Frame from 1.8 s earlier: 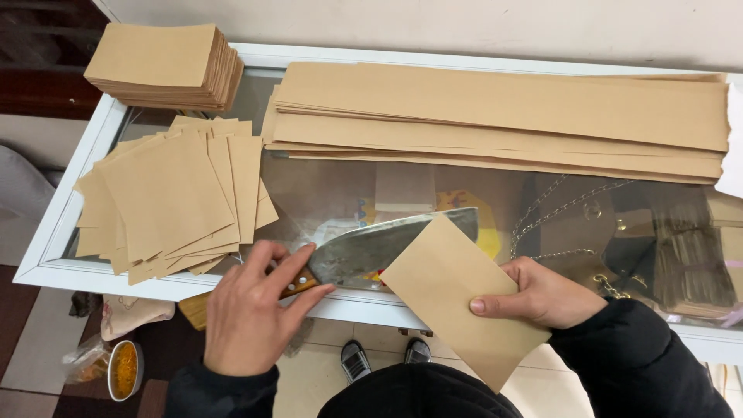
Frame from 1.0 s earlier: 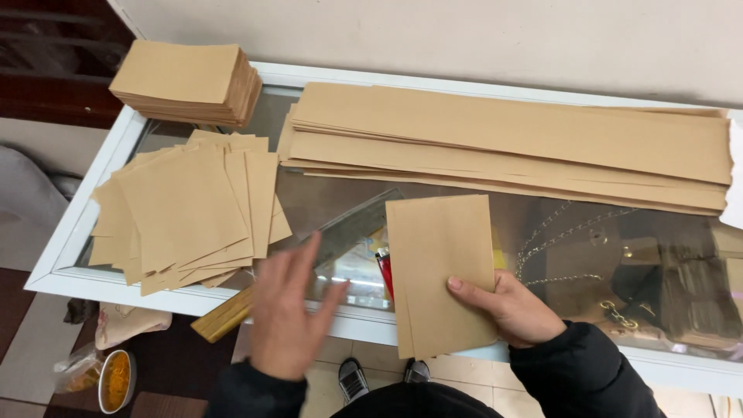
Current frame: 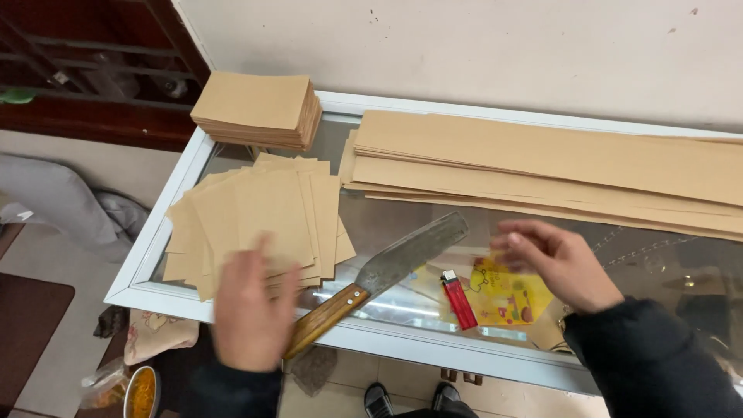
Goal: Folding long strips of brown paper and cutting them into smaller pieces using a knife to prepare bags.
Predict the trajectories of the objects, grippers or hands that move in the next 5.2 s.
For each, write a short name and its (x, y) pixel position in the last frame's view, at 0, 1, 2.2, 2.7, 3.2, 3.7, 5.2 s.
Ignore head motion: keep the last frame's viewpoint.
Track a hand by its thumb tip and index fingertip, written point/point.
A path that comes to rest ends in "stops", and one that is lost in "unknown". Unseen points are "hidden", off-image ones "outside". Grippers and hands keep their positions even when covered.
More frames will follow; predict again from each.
brown paper strip: (563, 160) (552, 157) (581, 180) (589, 211) (456, 271) (456, 269) (564, 299)
left hand: (296, 269)/(269, 234) (454, 317)/(449, 290) (508, 306)/(501, 286) (495, 269)/(435, 226) (349, 268)/(348, 272) (410, 265)/(394, 251) (546, 327)/(567, 290)
right hand: (511, 241)/(498, 231) (495, 164)/(493, 168) (494, 194)/(499, 187) (479, 249)/(494, 253) (650, 285)/(676, 271) (682, 293)/(741, 301) (711, 306)/(716, 311)

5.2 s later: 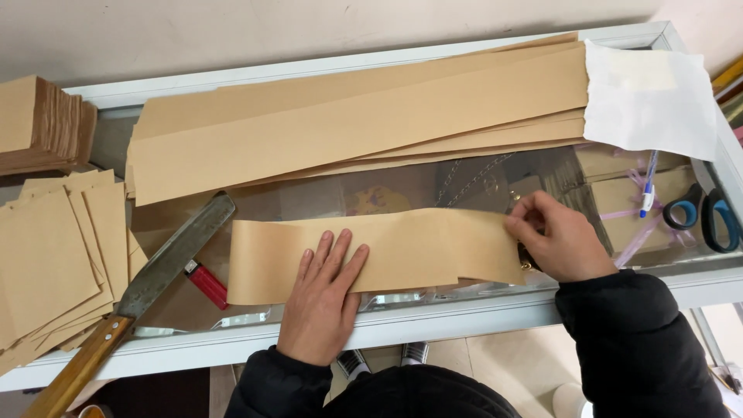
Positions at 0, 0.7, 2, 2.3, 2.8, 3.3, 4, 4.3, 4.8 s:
brown paper strip: (377, 252) (361, 255) (363, 256) (361, 255) (361, 253) (400, 249) (421, 247) (422, 247) (404, 250)
left hand: (354, 288)/(366, 247) (383, 292)/(403, 243) (403, 282)/(394, 248) (402, 282)/(393, 249) (401, 281)/(393, 248) (358, 273)/(344, 234) (306, 296)/(308, 255) (306, 298)/(307, 255) (309, 296)/(301, 252)
right hand: (511, 221)/(517, 225) (484, 237)/(466, 241) (473, 246)/(465, 254) (474, 245)/(466, 255) (473, 244)/(466, 256) (511, 236)/(507, 251) (534, 224)/(526, 236) (534, 221)/(540, 244) (311, 264)/(310, 246)

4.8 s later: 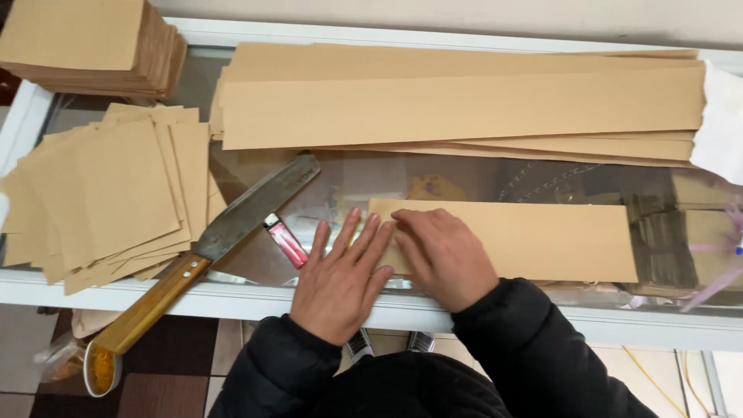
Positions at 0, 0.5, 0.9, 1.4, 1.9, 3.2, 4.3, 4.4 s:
red lighter: (286, 242) (286, 242) (311, 234) (362, 231) (367, 189) (360, 266) (313, 244) (313, 246)
brown paper strip: (502, 240) (498, 238) (495, 237) (500, 235) (501, 238) (504, 242) (495, 253) (495, 261)
left hand: (392, 270)/(390, 223) (306, 250)/(295, 229) (314, 248)/(299, 210) (363, 242)/(369, 224) (367, 202)/(363, 185) (357, 278)/(361, 261) (387, 251)/(357, 234) (385, 254)/(357, 235)
right hand: (398, 238)/(396, 220) (389, 243)/(385, 228) (384, 249)/(378, 233) (387, 255)/(378, 232) (392, 247)/(380, 232) (392, 254)/(386, 232) (451, 256)/(468, 216) (453, 267)/(468, 230)

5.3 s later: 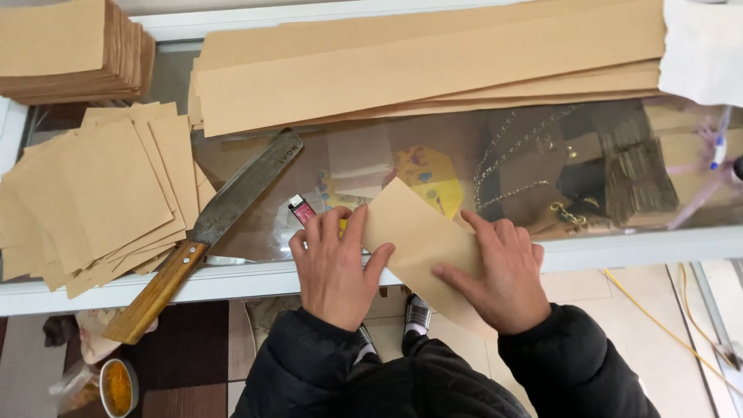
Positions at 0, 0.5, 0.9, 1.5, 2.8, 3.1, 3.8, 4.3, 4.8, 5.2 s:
large knife with wooden handle: (209, 229) (209, 229) (209, 229) (211, 230) (302, 251) (321, 245) (367, 231) (318, 254) (370, 236) (325, 251)
brown paper strip: (447, 258) (390, 250) (388, 264) (447, 235) (484, 227) (467, 226) (444, 237) (473, 231) (435, 245) (460, 241)
left hand: (390, 250)/(363, 210) (350, 243)/(327, 201) (350, 250)/(346, 258) (218, 255)/(187, 227) (291, 285)/(264, 251) (316, 276)/(289, 242) (367, 255)/(338, 223) (317, 283)/(288, 247) (369, 262)/(341, 226) (329, 281)/(299, 242)
right hand: (435, 272)/(466, 213) (413, 273)/(417, 265) (374, 270)/(386, 273) (448, 225)/(443, 239) (490, 212)/(474, 216) (471, 222)/(456, 225) (449, 247)/(443, 255) (485, 240)/(474, 245) (447, 257)/(435, 260) (472, 249)/(460, 255)

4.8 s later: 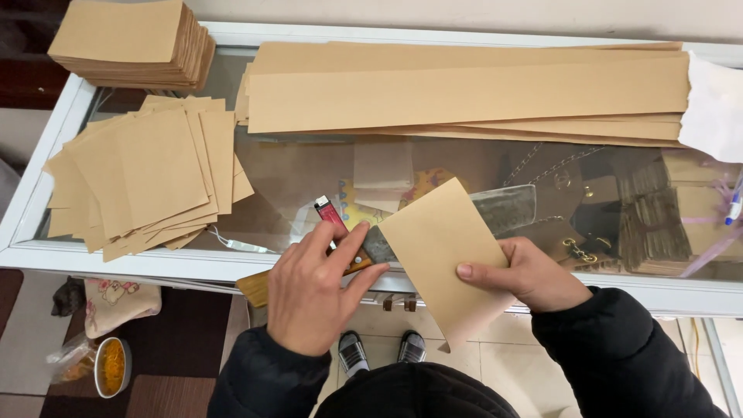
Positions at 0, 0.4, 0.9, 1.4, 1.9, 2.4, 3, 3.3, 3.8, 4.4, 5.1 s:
large knife with wooden handle: (389, 240) (346, 248) (386, 243) (338, 247) (388, 241) (347, 241) (277, 221) (256, 213) stops
brown paper strip: (448, 259) (471, 259) (448, 265) (475, 262) (445, 267) (465, 274) (467, 278) (502, 242) (466, 199) (433, 222) (409, 214)
left hand: (384, 265)/(363, 227) (345, 277)/(322, 238) (381, 268)/(360, 232) (336, 275)/(315, 234) (386, 266)/(364, 229) (344, 268)/(324, 227) (284, 249)/(252, 211) (264, 231)/(234, 210) (314, 239)/(305, 211) (379, 241)/(376, 220) (286, 210)/(285, 214)
right hand: (458, 271)/(445, 274) (483, 267)/(470, 273) (459, 279)/(446, 282) (487, 272)/(474, 279) (457, 282)/(444, 282) (477, 281)/(466, 285) (478, 287)/(470, 292) (495, 223)/(485, 214) (445, 186)/(434, 173) (427, 186)/(420, 185) (515, 219)/(519, 230)

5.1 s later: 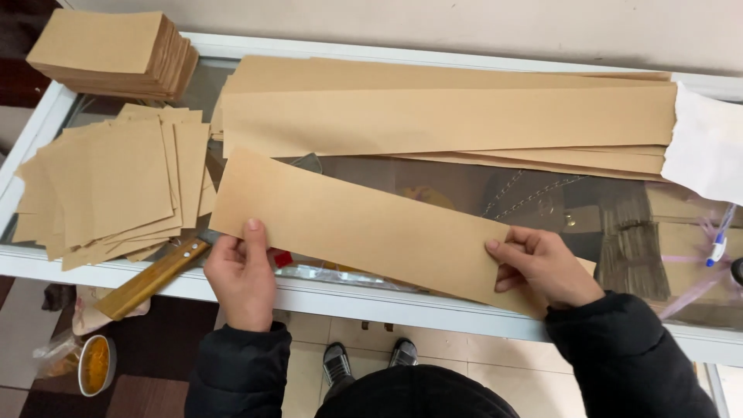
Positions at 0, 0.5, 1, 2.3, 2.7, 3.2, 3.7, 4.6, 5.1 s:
red lighter: (279, 254) (279, 254) (279, 254) (279, 254) (279, 254) (279, 254) (279, 254) (278, 231) (337, 210)
brown paper strip: (377, 236) (415, 237) (423, 244) (424, 249) (424, 249) (424, 249) (422, 248) (415, 239) (416, 240)
left hand: (251, 226)/(252, 230) (442, 276)/(450, 235) (476, 297)/(460, 245) (376, 255)/(379, 219) (376, 255)/(379, 219) (377, 256)/(380, 220) (381, 260)/(378, 221) (292, 241)/(269, 212) (345, 222)/(349, 206)
right hand: (488, 247)/(492, 258) (475, 242)/(473, 257) (467, 246)/(485, 263) (481, 256)/(477, 263) (480, 256)/(478, 265) (480, 254)/(479, 265) (485, 248)/(488, 256) (375, 256)/(376, 233) (362, 265)/(363, 233)

